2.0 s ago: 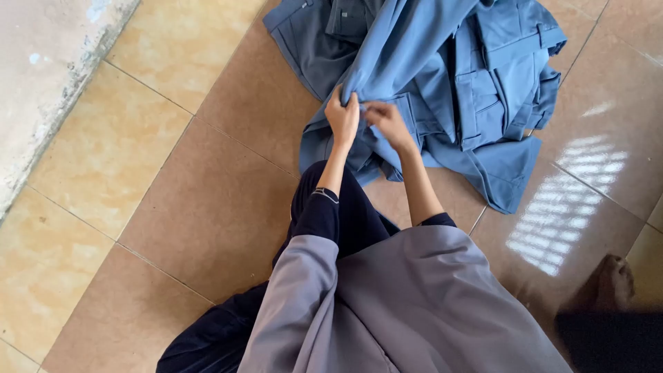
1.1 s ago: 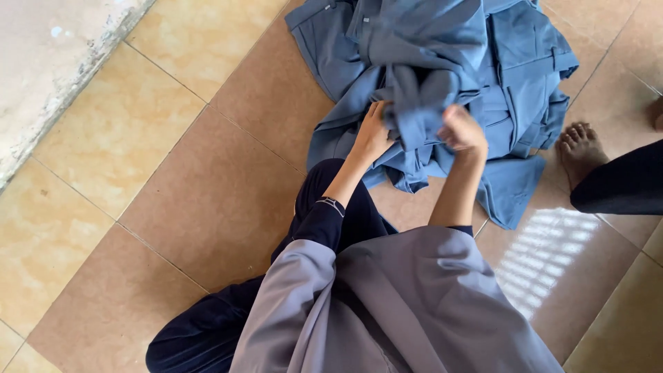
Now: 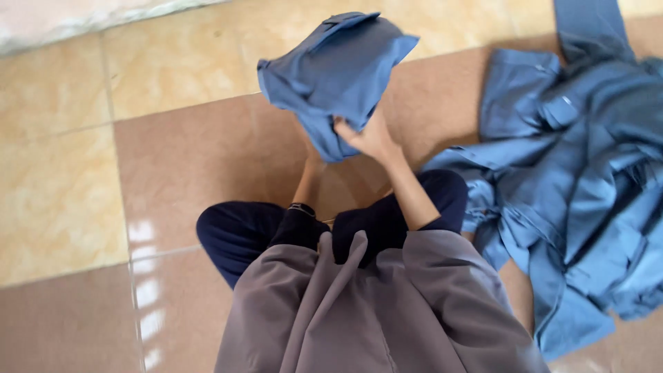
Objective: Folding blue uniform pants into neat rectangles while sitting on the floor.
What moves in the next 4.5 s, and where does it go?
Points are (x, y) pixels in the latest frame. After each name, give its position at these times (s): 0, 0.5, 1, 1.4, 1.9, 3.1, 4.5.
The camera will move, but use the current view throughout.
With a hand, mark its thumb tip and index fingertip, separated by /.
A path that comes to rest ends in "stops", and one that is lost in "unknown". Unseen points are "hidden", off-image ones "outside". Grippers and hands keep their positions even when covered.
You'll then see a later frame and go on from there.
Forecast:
blue uniform pants: (337, 78) (307, 132) (331, 125) (333, 151) (345, 137) (322, 153) (360, 113)
left hand: (329, 123)/(321, 109) (257, 127)/(249, 127) (325, 128)/(321, 112) (394, 193)/(394, 181) (322, 125)/(310, 137) (315, 139)/(331, 117) (223, 113)/(214, 108)
right hand: (331, 121)/(347, 87) (316, 162)/(323, 139) (389, 122)/(392, 114) (363, 129)/(367, 120) (389, 105)/(389, 106) (344, 135)/(318, 105) (392, 140)/(389, 137)

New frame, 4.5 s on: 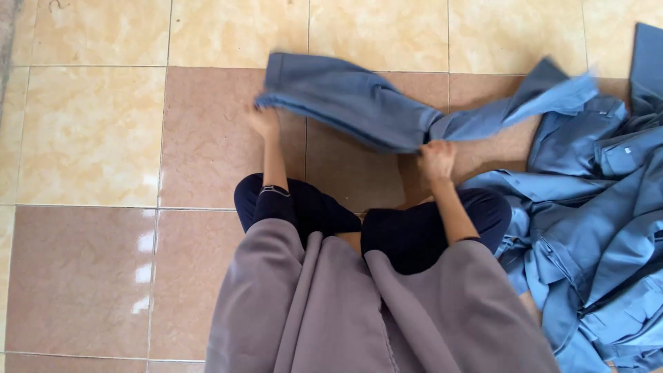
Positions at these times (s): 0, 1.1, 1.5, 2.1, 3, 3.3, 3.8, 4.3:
blue uniform pants: (399, 119) (365, 111) (331, 75) (323, 126) (314, 75) (331, 98) (317, 100) (288, 107)
left hand: (264, 99)/(257, 92) (339, 95)/(341, 99) (264, 54)/(284, 71) (244, 78)/(254, 72) (232, 112)/(226, 113) (304, 130)/(284, 123) (311, 144)/(287, 125) (301, 143)/(290, 122)
right hand: (426, 152)/(424, 148) (430, 133)/(430, 126) (447, 148)/(452, 126) (419, 161)/(417, 155) (450, 131)/(451, 121) (419, 154)/(423, 142) (420, 155)/(437, 137) (433, 141)/(445, 138)

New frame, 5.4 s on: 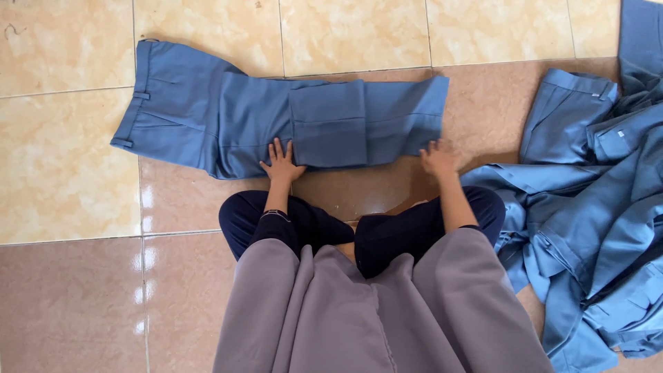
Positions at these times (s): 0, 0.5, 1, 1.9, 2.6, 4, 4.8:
blue uniform pants: (278, 119) (265, 124) (269, 127) (266, 127) (265, 126) (263, 119) (275, 128)
left hand: (304, 165)/(290, 142) (284, 158)/(265, 145) (330, 130)/(321, 121) (324, 156)/(305, 137) (329, 160)/(309, 141) (341, 144)/(338, 138) (341, 161)/(333, 156)
right hand: (422, 148)/(432, 142) (409, 160)/(422, 144) (406, 158)/(414, 146) (435, 152)/(437, 149) (431, 150)/(444, 151) (365, 162)/(369, 150) (404, 153)/(414, 149)

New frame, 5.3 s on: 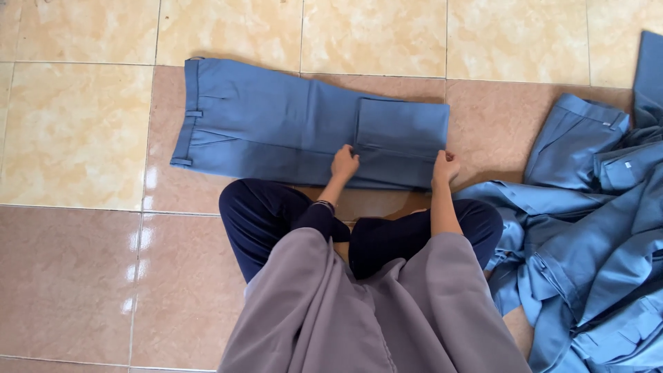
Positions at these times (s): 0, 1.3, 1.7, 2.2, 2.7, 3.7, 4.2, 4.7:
blue uniform pants: (309, 126) (346, 124) (341, 130) (332, 126) (325, 129) (355, 134) (358, 135) (391, 111)
left hand: (356, 155)/(350, 149) (371, 165)/(368, 143) (401, 135)/(395, 141) (352, 139)/(350, 133) (311, 141)/(301, 137) (300, 144)/(296, 137) (299, 146)/(294, 142) (314, 146)/(312, 143)
right hand: (441, 149)/(445, 150) (456, 134)/(462, 126) (406, 149)/(414, 135) (408, 150)/(413, 145) (384, 159)/(394, 154) (397, 154)/(415, 147) (398, 153)/(409, 147) (421, 101)/(436, 89)

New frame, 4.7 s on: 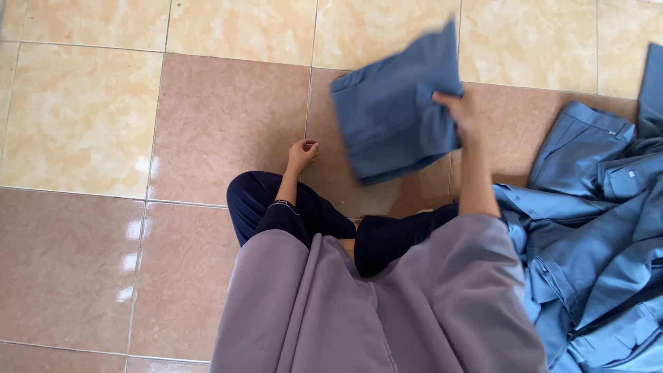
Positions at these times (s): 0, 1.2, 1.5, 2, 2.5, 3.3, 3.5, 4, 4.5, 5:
blue uniform pants: (397, 112) (382, 135) (380, 142) (380, 142) (380, 142) (382, 147) (383, 146) (324, 128) (131, 231) (184, 285)
left hand: (318, 146)/(315, 143) (357, 159)/(353, 139) (370, 165)/(369, 144) (329, 139)/(308, 122) (378, 164)/(373, 141) (355, 142)/(337, 139) (353, 137)/(334, 129) (288, 126)/(278, 128) (102, 269)/(100, 267) (176, 320)/(186, 333)
right hand: (428, 102)/(442, 90) (372, 179)/(376, 161) (371, 162)/(389, 142) (424, 150)/(449, 146) (390, 158)/(410, 139) (413, 154)/(421, 156) (419, 150)/(424, 150) (364, 117)/(368, 115) (153, 194)/(172, 177) (206, 243)/(209, 228)

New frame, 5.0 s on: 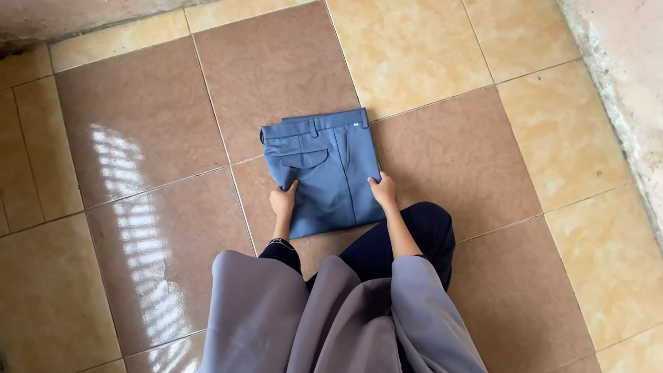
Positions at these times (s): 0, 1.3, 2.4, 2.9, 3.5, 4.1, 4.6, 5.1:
blue uniform pants: (324, 173) (338, 160) (338, 160) (338, 160) hidden hidden hidden hidden
left hand: (297, 181)/(286, 192) (327, 179)/(308, 165) (552, 317)/(562, 298) outside outside outside outside outside
right hand: (368, 178)/(379, 174) (346, 178)/(354, 161) (547, 322)/(568, 334) outside outside outside outside outside

